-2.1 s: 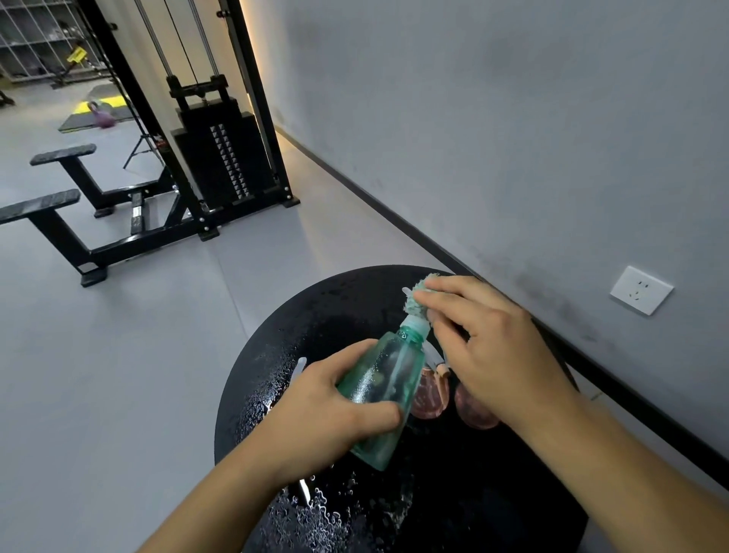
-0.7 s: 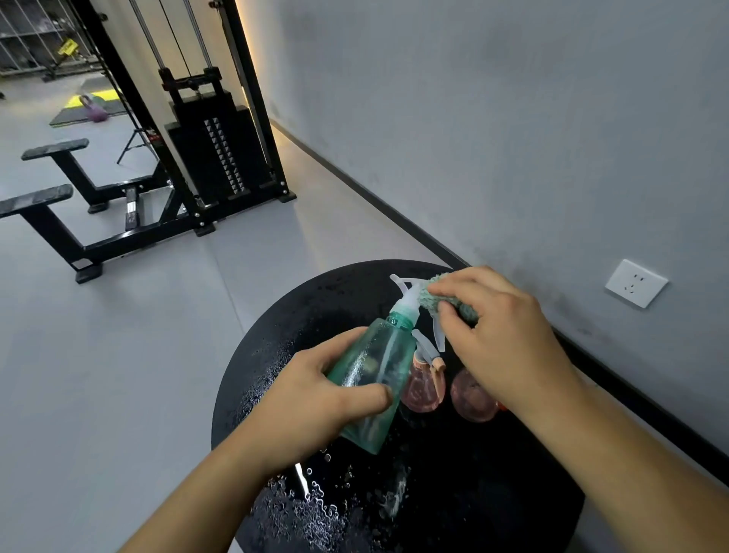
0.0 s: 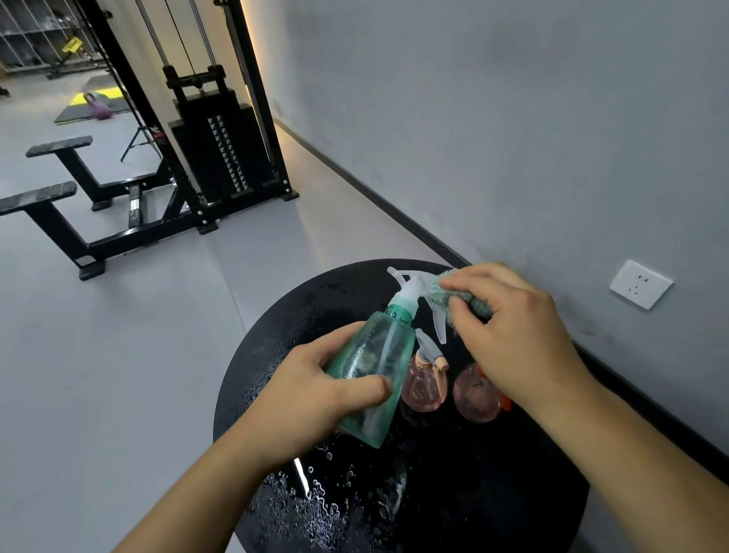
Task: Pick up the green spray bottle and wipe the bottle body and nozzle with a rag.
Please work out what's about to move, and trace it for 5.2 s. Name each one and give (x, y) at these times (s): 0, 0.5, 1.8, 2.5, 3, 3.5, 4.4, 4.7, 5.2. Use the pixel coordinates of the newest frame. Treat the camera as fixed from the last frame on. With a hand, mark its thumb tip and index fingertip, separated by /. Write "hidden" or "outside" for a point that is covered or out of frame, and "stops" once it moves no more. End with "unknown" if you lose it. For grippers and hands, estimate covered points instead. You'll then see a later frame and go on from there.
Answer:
green spray bottle: (379, 360) (373, 349) (381, 359) (378, 355) (367, 347) (372, 345) (363, 343) (350, 333) (356, 338)
green rag: (456, 296) (446, 314) (450, 302) (467, 297) (456, 301) (451, 307) (443, 328) (461, 303) (462, 295)
left hand: (390, 386)/(402, 332) (384, 377)/(396, 320) (386, 391)/(404, 339) (382, 388)/(394, 329) (373, 380)/(378, 336) (376, 379)/(386, 333) (371, 379)/(373, 324) (370, 376)/(349, 310) (345, 390)/(358, 316)
right hand: (461, 300)/(440, 285) (448, 315)/(427, 304) (456, 307)/(437, 295) (473, 288)/(463, 275) (462, 292)/(453, 280) (457, 292)/(449, 279) (448, 309)/(440, 299) (467, 288)/(460, 275) (467, 282)/(458, 267)

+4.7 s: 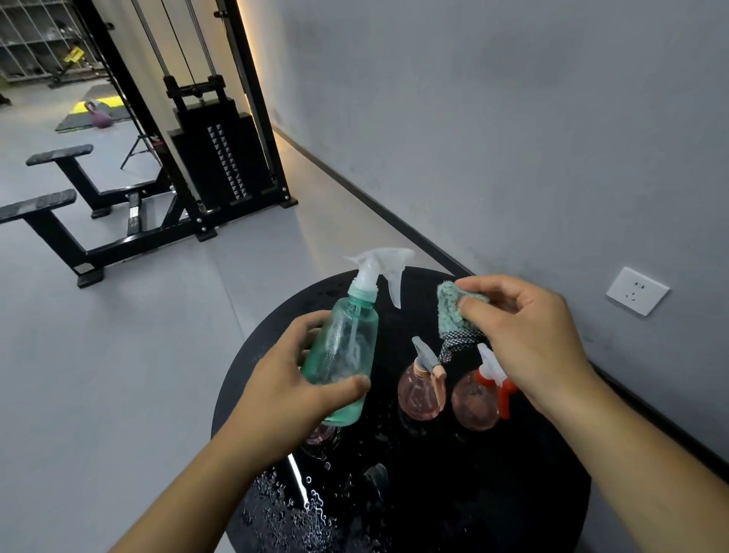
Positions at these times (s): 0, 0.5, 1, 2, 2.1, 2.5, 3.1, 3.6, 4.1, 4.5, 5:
green spray bottle: (347, 342) (354, 347) (353, 350) (360, 356) (361, 356) (360, 356) (335, 340) (319, 335) (324, 329) (334, 325) (326, 326)
green rag: (458, 312) (459, 305) (442, 316) (449, 312) (436, 318) (438, 314) (460, 313) (451, 317) stops
left hand: (367, 385)/(346, 319) (343, 400)/(355, 326) (342, 404)/(350, 328) (352, 414)/(359, 332) (352, 414)/(359, 332) (355, 418)/(366, 339) (345, 389)/(340, 332) (358, 354)/(320, 326) (337, 339)/(326, 321) (356, 339)/(348, 318) (358, 355)/(331, 324)
right hand: (463, 297)/(456, 285) (464, 292)/(454, 277) (443, 314)/(423, 300) (447, 314)/(430, 302) (435, 323)/(413, 313) (440, 318)/(416, 307) (470, 308)/(449, 294) (461, 313)/(444, 299) stops

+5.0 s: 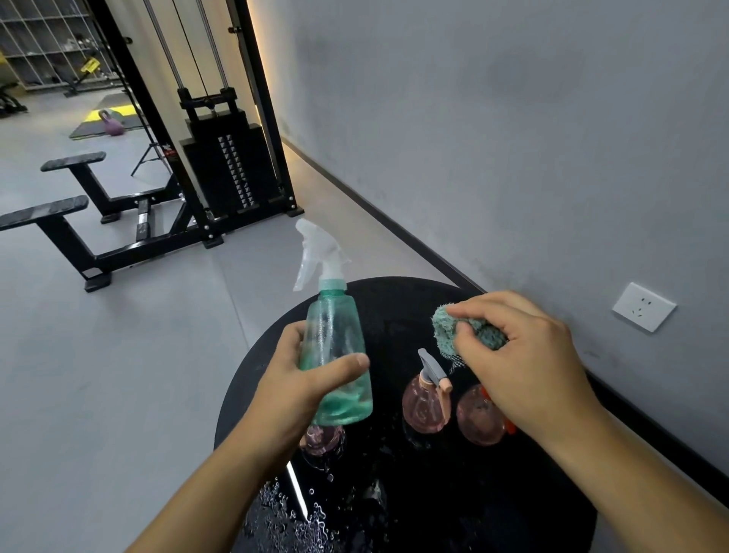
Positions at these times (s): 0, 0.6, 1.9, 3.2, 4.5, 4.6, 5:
green spray bottle: (335, 336) (373, 358) (401, 389) (405, 401) (403, 395) (395, 391) (385, 424)
green rag: (458, 331) (458, 317) (472, 321) (433, 343) (462, 344) (471, 335) (495, 351)
left hand: (367, 367)/(340, 334) (377, 378)/(374, 342) (407, 435)/(404, 366) (417, 448)/(422, 384) (418, 447)/(406, 379) (415, 438)/(397, 386) (418, 460)/(384, 415)
right hand: (467, 329)/(451, 314) (468, 315)/(454, 298) (473, 319)/(460, 306) (440, 348)/(423, 340) (462, 334)/(449, 322) (475, 330)/(463, 319) (504, 342)/(495, 335)

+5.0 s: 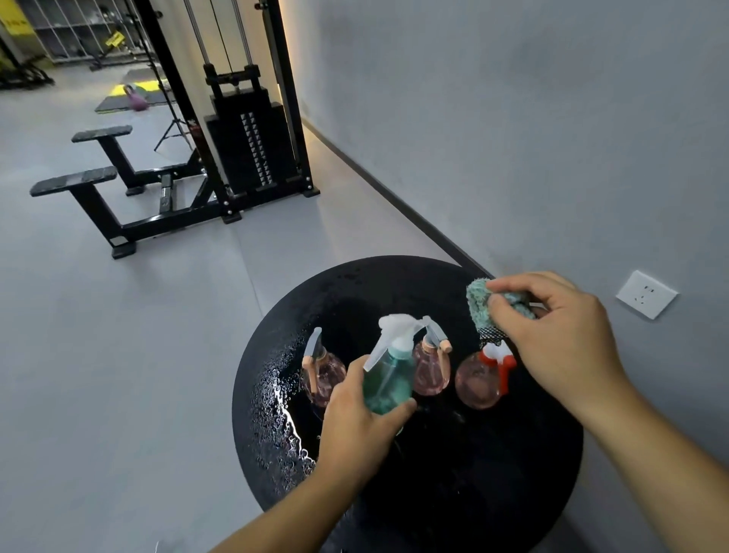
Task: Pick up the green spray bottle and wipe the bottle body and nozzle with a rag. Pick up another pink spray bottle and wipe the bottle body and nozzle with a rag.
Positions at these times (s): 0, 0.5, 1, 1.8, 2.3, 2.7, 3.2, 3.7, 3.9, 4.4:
green spray bottle: (388, 373) (379, 375) (377, 369) stops
green rag: (490, 306) (482, 315) (485, 314) (487, 317) (520, 332) (564, 343) (561, 329) (554, 326) (554, 322) (550, 322)
left hand: (416, 405)/(388, 365) (409, 392)/(368, 374) (401, 381)/(363, 369) (389, 392)/(343, 369) (400, 412)/(370, 392) (428, 369)/(422, 349) (433, 352)/(427, 343) (445, 348)/(433, 339) (449, 359)/(435, 339) (449, 358)/(445, 340)
right hand: (498, 299)/(491, 290) (489, 307)/(479, 300) (491, 306)/(481, 298) (494, 307)/(484, 300) (526, 322)/(517, 311) (572, 333)/(563, 321) (567, 322)/(558, 311) (561, 315)/(553, 306) stops

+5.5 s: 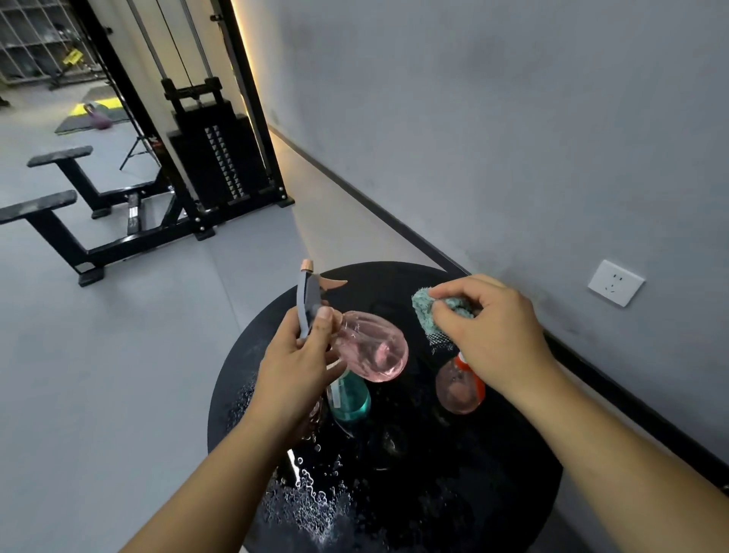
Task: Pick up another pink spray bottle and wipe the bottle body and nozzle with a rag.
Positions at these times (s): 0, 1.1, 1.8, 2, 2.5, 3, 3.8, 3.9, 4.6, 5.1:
green rag: (436, 314) (356, 327) (361, 318) (371, 313) (367, 318) (401, 310) (405, 312) (392, 310) (381, 317) (391, 319)
pink spray bottle with grey and peach trigger: (359, 340) (323, 343) (321, 331) (323, 328) (322, 326) (327, 321) (337, 318) (337, 318) (347, 326) (354, 329)
left hand: (327, 308)/(337, 312) (300, 310)/(312, 311) (295, 303)/(305, 309) (291, 303)/(300, 312) (285, 300)/(294, 308) (277, 299)/(289, 308) (289, 298)/(300, 306) (293, 297)/(304, 305) (318, 304)/(329, 301) (333, 310)/(343, 296)
right hand: (441, 305)/(431, 297) (350, 334)/(340, 315) (355, 328)/(345, 313) (360, 321)/(352, 306) (358, 328)/(351, 315) (389, 312)/(385, 296) (395, 310)/(389, 296) (383, 313)/(377, 298) (378, 313)/(364, 297) (388, 314)/(373, 299)

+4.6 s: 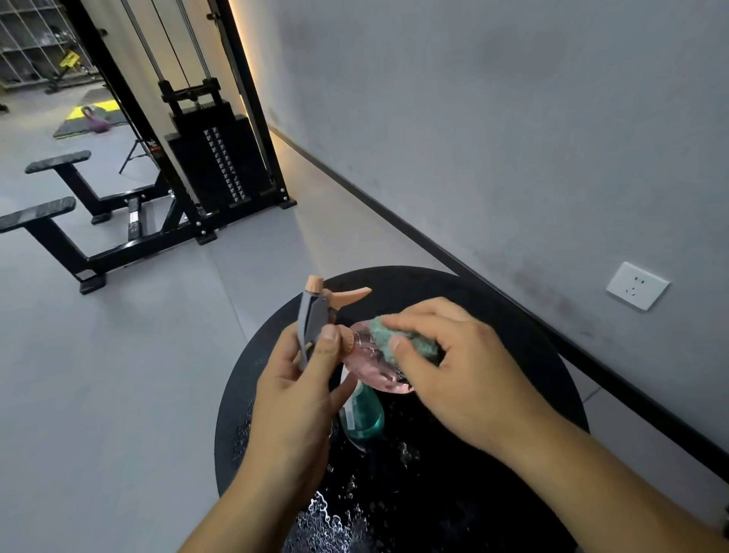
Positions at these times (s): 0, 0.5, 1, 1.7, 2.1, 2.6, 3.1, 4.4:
green rag: (402, 342) (413, 343) (445, 337) (436, 337) (398, 357) (427, 349) (442, 346) (427, 348)
pink spray bottle with grey and peach trigger: (364, 351) (373, 354) (371, 342) (369, 340) (367, 361) (368, 363) (364, 355) (348, 346)
left hand: (334, 331)/(345, 326) (351, 338)/(360, 320) (325, 331)/(335, 317) (319, 327)/(328, 317) (335, 324)/(352, 336) (318, 319)/(338, 339) (303, 318)/(322, 338) (303, 309)/(311, 318)
right hand: (400, 338)/(383, 320) (410, 338)/(392, 322) (439, 324)/(429, 316) (431, 334)/(420, 315) (390, 359)/(374, 342) (420, 354)/(409, 345) (432, 340)/(423, 328) (421, 333)/(417, 314)

